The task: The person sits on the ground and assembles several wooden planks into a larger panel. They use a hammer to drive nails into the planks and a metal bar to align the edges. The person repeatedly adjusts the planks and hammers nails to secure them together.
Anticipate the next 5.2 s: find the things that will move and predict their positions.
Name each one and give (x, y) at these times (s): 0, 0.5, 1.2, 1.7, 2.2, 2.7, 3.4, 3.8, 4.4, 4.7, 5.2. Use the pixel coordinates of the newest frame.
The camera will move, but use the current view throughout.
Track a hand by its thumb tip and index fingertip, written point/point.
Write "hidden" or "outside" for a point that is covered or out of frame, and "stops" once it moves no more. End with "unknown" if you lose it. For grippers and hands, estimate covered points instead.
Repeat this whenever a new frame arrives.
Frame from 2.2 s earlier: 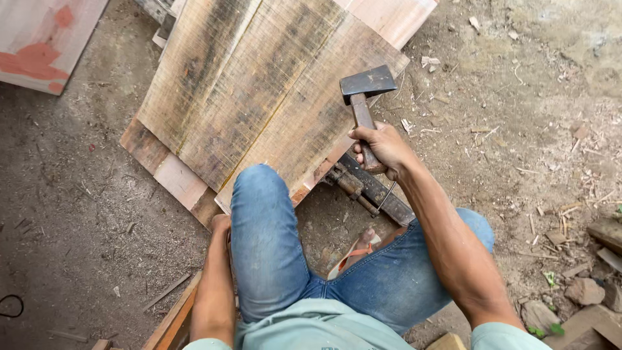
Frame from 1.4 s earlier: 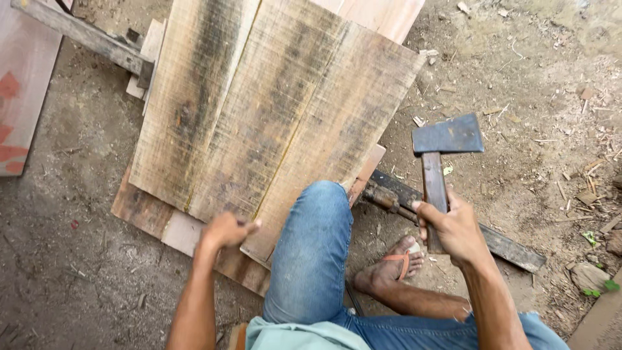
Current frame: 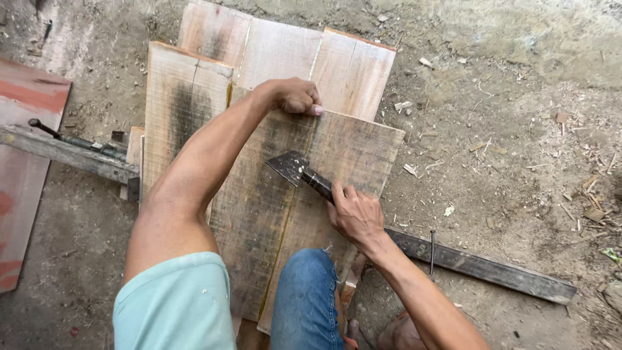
hatchet-style hammer with wooden handle: (311, 178) (310, 190) (326, 187) (330, 193) (332, 196) (307, 201) (231, 158) (218, 161) (222, 163) (261, 202) (428, 258)
left hand: (324, 115)/(306, 118) (325, 113)/(305, 117) (324, 111)/(310, 118) (276, 79)/(270, 59) (240, 81)/(239, 76) (259, 80)/(239, 89) (252, 90)/(236, 94) (240, 91)/(231, 92) (242, 90)/(235, 94) (251, 74)/(241, 89) (254, 63)/(244, 89)
right hand: (328, 202)/(338, 184) (322, 208)/(334, 191) (340, 212)/(353, 206) (344, 214)/(354, 215) (346, 221)/(355, 218) (319, 218)/(327, 207) (253, 170)/(259, 166) (256, 162)/(259, 154) (255, 176)/(259, 160) (280, 220)/(292, 201) (426, 283)/(428, 281)

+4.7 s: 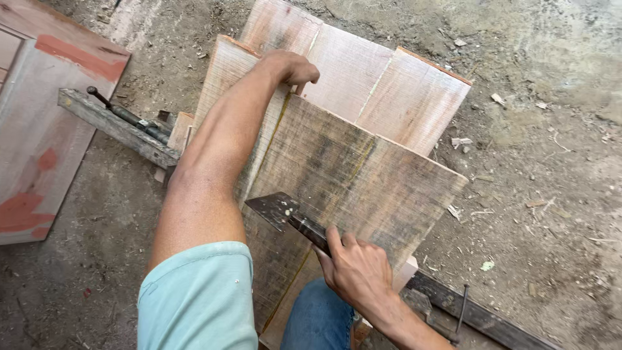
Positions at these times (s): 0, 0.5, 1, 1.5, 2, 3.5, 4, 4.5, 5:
hatchet-style hammer with wooden handle: (299, 223) (457, 311) (516, 340) outside outside outside stops
left hand: (311, 80)/(297, 93) (318, 71)/(302, 95) (321, 190)/(304, 159) (312, 205)/(314, 168) (280, 187)/(275, 180) (339, 243)/(335, 220) (398, 246)/(415, 217) (406, 246)/(419, 194) (431, 200)/(426, 157)
right hand: (315, 246)/(330, 226) (449, 338)/(451, 335) (501, 346)/(486, 347) outside outside (468, 331)/(455, 330) (439, 337)/(426, 341) outside (445, 336)/(431, 345)

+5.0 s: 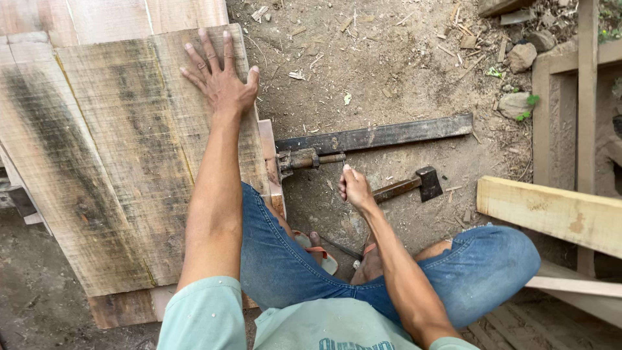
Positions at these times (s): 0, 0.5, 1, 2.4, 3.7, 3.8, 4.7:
metal bar clamp with screw handle: (304, 158) (310, 164) (321, 175) (310, 173) (305, 160) (301, 169) (301, 198)
left hand: (258, 75)/(225, 42) (248, 70)/(219, 29) (253, 63)/(229, 35) (240, 70)/(225, 42) (213, 39)/(211, 40) (216, 40)/(212, 46) (218, 39)/(217, 48)
right hand: (348, 172)/(343, 185) (356, 173)/(353, 193) (370, 180)/(366, 203) (355, 185)/(351, 200) (350, 199)/(343, 214) (345, 208)/(344, 224) (367, 214)/(362, 232)

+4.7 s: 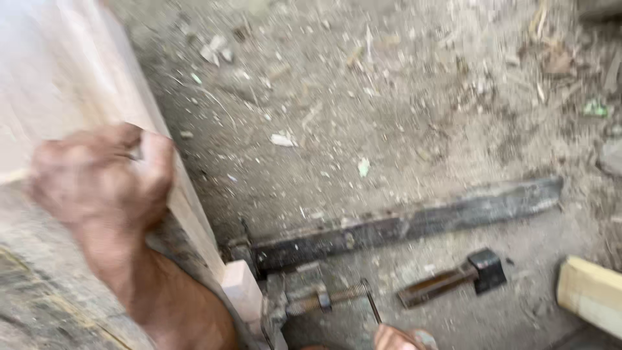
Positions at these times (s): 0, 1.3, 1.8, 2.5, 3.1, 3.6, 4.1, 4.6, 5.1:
metal bar clamp with screw handle: (306, 298) (325, 288) (316, 251) (303, 230) (299, 231) (298, 228) (298, 229) (322, 232) (326, 228)
panel of three weathered planks: (49, 301) (49, 301) (49, 301) (49, 301) (49, 301) (61, 331) (68, 323) (76, 313) (94, 286)
left hand: (127, 133)/(134, 140) (153, 137)/(159, 142) (149, 107)/(153, 122) outside outside outside outside outside outside
right hand: (400, 317)/(394, 339) (417, 241)/(395, 270) (376, 191)/(367, 218) (343, 168)/(348, 187) (351, 166)/(351, 185) (354, 165)/(351, 181) (343, 165)/(349, 181) (377, 175)/(382, 194) (383, 168)/(386, 194)

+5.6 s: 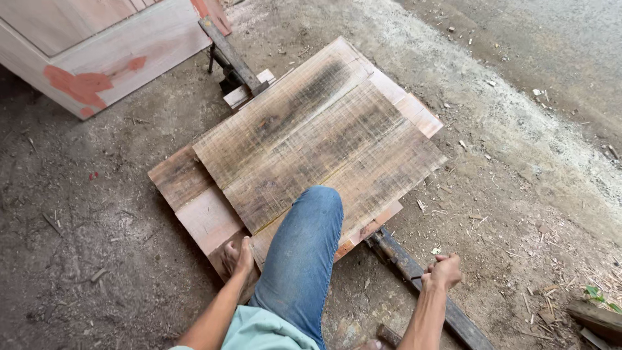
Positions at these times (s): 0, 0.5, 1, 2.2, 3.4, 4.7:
hatchet-style hammer with wooden handle: (390, 336) (390, 336) (390, 336) (390, 336) (390, 336) outside
metal bar clamp with screw handle: (386, 251) (390, 249) (393, 240) (402, 246) stops
left hand: (242, 224)/(223, 232) (260, 263)/(268, 271) (268, 262)/(275, 259) (279, 265)/(277, 262) (273, 261)/(269, 263) (258, 261)/(261, 264)
right hand: (450, 257)/(442, 259) (458, 254)/(447, 259) (460, 243)/(448, 246) (477, 255)/(476, 260) (466, 318)/(472, 318) (414, 321)/(412, 338)

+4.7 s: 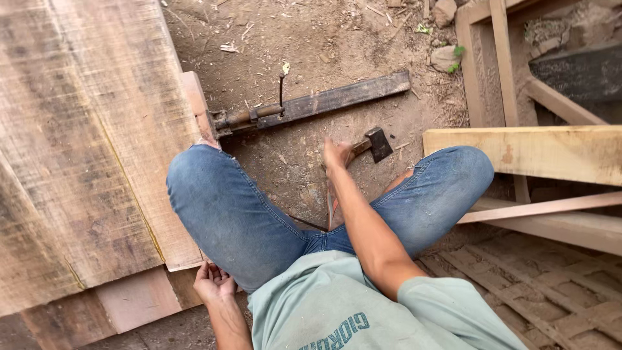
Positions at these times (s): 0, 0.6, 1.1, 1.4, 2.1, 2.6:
hatchet-style hammer with wooden handle: (362, 147) (374, 134) (410, 129) (430, 130) (426, 107) (362, 110)
left hand: (200, 260)/(206, 257) (194, 264)/(194, 261) (228, 259)/(204, 252) (221, 264)/(198, 258) (208, 252)/(190, 258) (229, 264)/(215, 261)
right hand: (324, 136)/(336, 144) (351, 122)/(351, 128) (411, 144)/(405, 128) (421, 127)/(431, 133) (422, 100)/(428, 106) (358, 119)/(363, 118)

